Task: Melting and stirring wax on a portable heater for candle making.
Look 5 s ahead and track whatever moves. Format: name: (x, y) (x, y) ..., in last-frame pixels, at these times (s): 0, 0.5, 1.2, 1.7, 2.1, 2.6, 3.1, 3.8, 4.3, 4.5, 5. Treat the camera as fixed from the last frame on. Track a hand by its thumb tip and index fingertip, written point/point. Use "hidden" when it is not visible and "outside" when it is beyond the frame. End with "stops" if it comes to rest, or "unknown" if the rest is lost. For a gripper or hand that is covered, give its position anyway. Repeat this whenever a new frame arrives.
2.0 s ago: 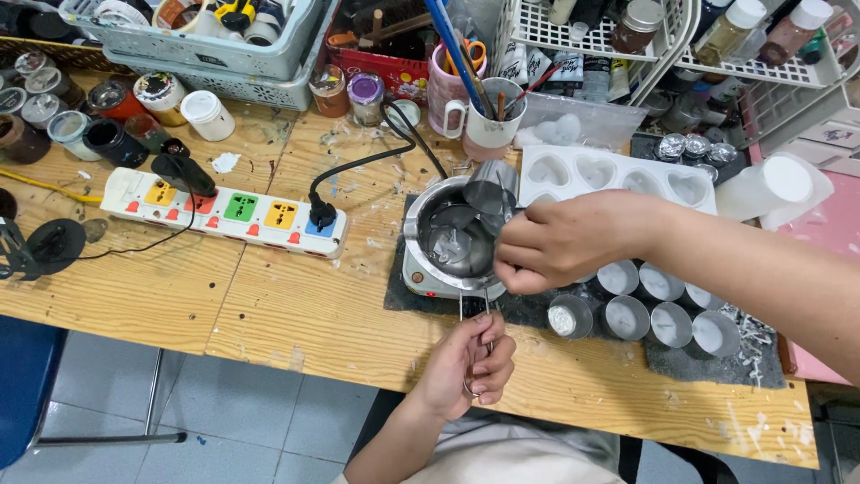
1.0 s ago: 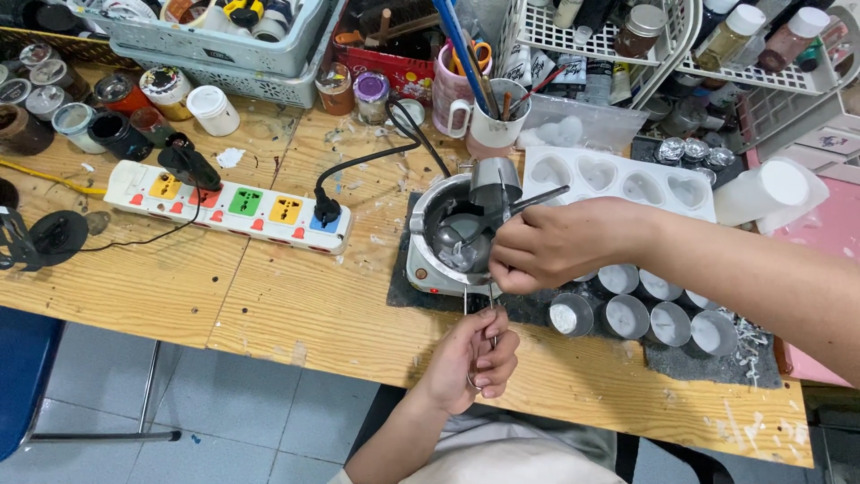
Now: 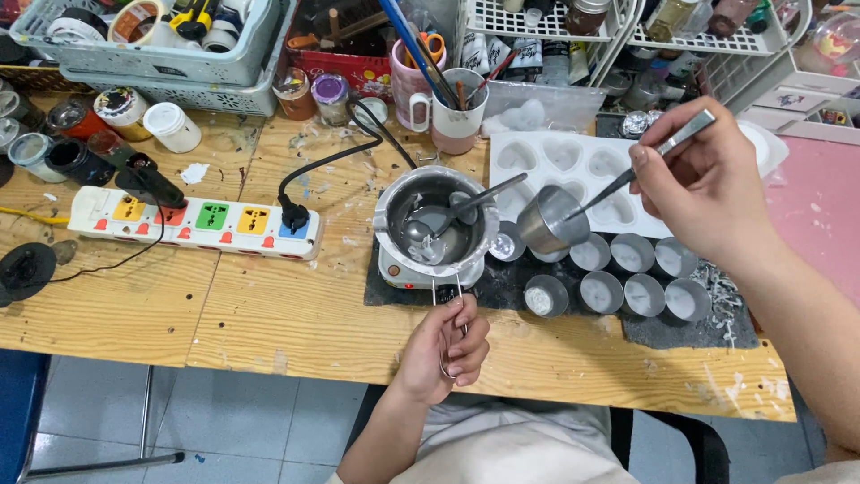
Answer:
small round metal cup: (551, 219) (548, 296) (552, 295) (554, 299) (555, 291) stops
metal tweezers: (642, 163) (552, 254) (594, 275) (599, 279) (610, 271) (613, 270) (631, 209) (544, 179) (513, 220) (514, 234) (517, 267)
right hand: (636, 151)/(656, 134) (544, 257)/(552, 244) (585, 281)/(595, 268) (585, 286)/(598, 271) (603, 271)/(617, 260) (599, 277)/(612, 260) (650, 198)/(637, 199) (509, 185)/(517, 170) (500, 217)/(489, 203) (518, 237)/(498, 222) (514, 258)/(491, 226)

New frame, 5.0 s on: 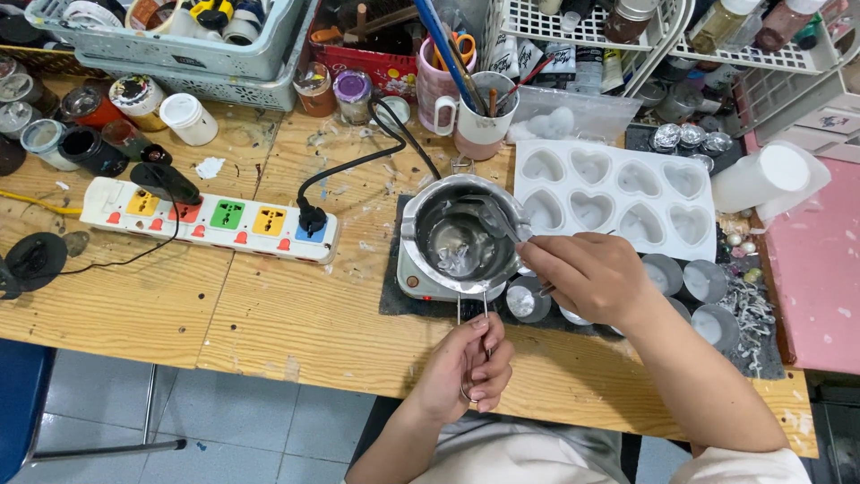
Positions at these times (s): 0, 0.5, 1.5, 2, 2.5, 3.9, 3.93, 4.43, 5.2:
metal tweezers: (547, 288) (561, 261) (565, 283) (551, 281) (545, 284) hidden hidden hidden hidden
black spoon: (505, 225) (509, 215) (510, 221) (490, 242) (484, 241) (471, 252) (474, 261) (479, 249) (482, 233)
right hand: (543, 278)/(523, 244) (546, 231)/(538, 218) (553, 259)/(540, 238) (541, 264)/(527, 246) (537, 269)/(520, 248) (524, 284)/(509, 263) (527, 285)/(512, 265) (534, 281)/(517, 261) (534, 266)/(518, 242)

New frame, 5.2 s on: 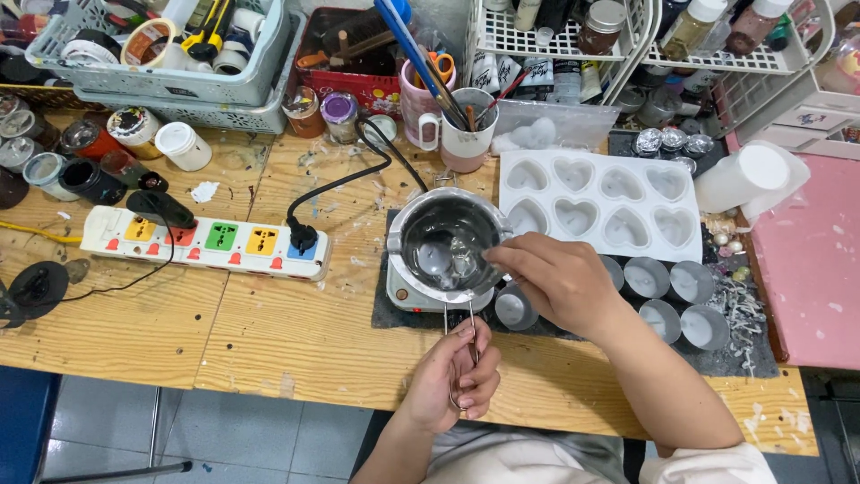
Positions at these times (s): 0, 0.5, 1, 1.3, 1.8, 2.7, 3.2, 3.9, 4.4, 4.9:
black spoon: (464, 245) (485, 245) (475, 253) (478, 248) (467, 274) (464, 261) (477, 230) (452, 219) (430, 251) (485, 224)
left hand: (465, 326)/(477, 348) (467, 327)/(477, 349) (466, 326)/(477, 348) (466, 326)/(477, 348) (467, 327)/(477, 348) (467, 327)/(477, 347) (442, 329)/(449, 315) (408, 323)/(392, 286) (400, 307)/(395, 269) (386, 267)/(383, 266)
right hand: (513, 275)/(494, 253) (526, 275)/(512, 256) (519, 280)/(507, 261) (521, 278)/(504, 257) (515, 283)/(503, 266) (511, 273)/(497, 258) (489, 244)/(483, 223) (468, 218)/(456, 191) (457, 246)/(440, 238) (537, 234)/(505, 225)

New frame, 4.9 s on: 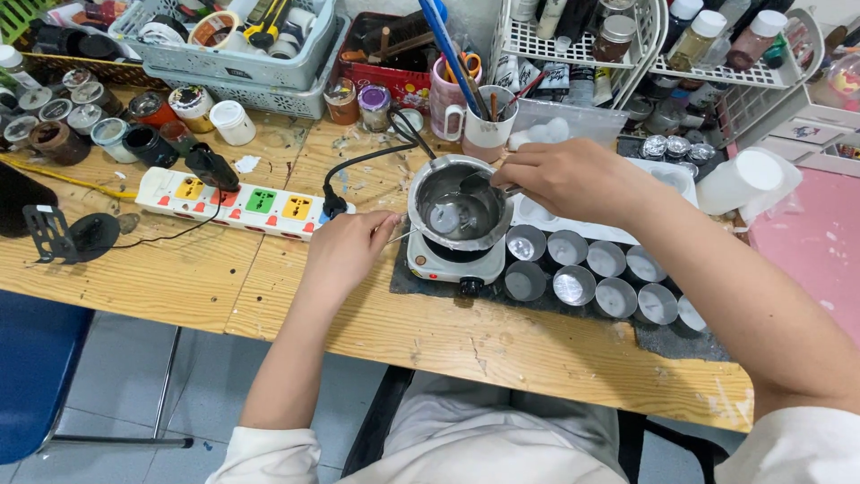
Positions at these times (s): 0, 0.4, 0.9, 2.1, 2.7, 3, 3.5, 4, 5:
black spoon: (484, 183) (494, 208) (499, 196) (476, 187) (492, 216) (484, 223) (461, 202) (476, 188) (486, 200)
left hand: (397, 221)/(394, 224) (398, 224)/(395, 229) (413, 251)/(416, 262) (467, 255)/(489, 277) (469, 255)/(495, 273) (472, 253)/(499, 271) (478, 251)/(510, 267) (483, 251)/(514, 266) (486, 254)/(516, 268)
right hand: (527, 194)/(500, 184) (525, 223)/(512, 206) (519, 201)/(512, 185) (517, 198)/(492, 191) (517, 229)/(509, 211) (514, 214)/(505, 203) (485, 204)/(476, 192) (507, 203)/(497, 194) (523, 210)/(502, 200)

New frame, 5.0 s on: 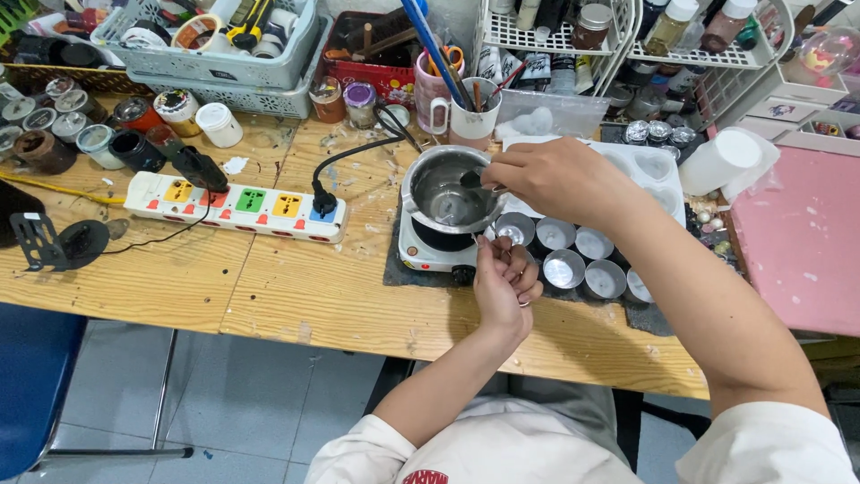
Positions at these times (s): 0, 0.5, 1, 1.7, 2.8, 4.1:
black spoon: (477, 180) (481, 209) (446, 179) (479, 186) (482, 188) (477, 218)
left hand: (480, 235)/(509, 247) (478, 235)/(510, 249) (478, 238)/(509, 251) (472, 243)/(500, 258) (471, 256)/(496, 274) (468, 264)/(494, 281)
right hand: (513, 187)/(492, 179) (505, 211)/(496, 194) (473, 183)/(461, 168) (506, 179)/(493, 166) (512, 190)/(503, 176) (519, 218)/(507, 206)

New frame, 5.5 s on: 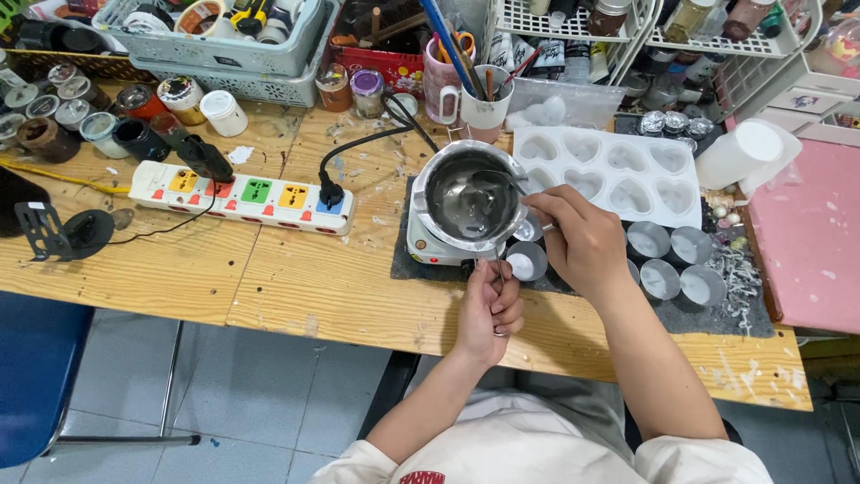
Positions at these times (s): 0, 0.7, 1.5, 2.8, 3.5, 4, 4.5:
steel melting pot with wire handle: (472, 196) (472, 196) (473, 197) (473, 196) (480, 184) (480, 180) (473, 181)
black spoon: (505, 183) (507, 184) (503, 192) (506, 187) (509, 177) (515, 186) (483, 183)
left hand: (480, 260)/(505, 279) (480, 261)/(507, 279) (483, 261)/(508, 279) (483, 260)/(508, 277) (475, 245)/(499, 261) (455, 244)/(441, 239) (400, 184)/(387, 203)
right hand: (546, 221)/(528, 200) (544, 223)/(527, 200) (537, 210)/(529, 199) (550, 211)/(533, 192) (529, 183)/(520, 176) (540, 185)/(535, 178) (519, 188)/(506, 180)

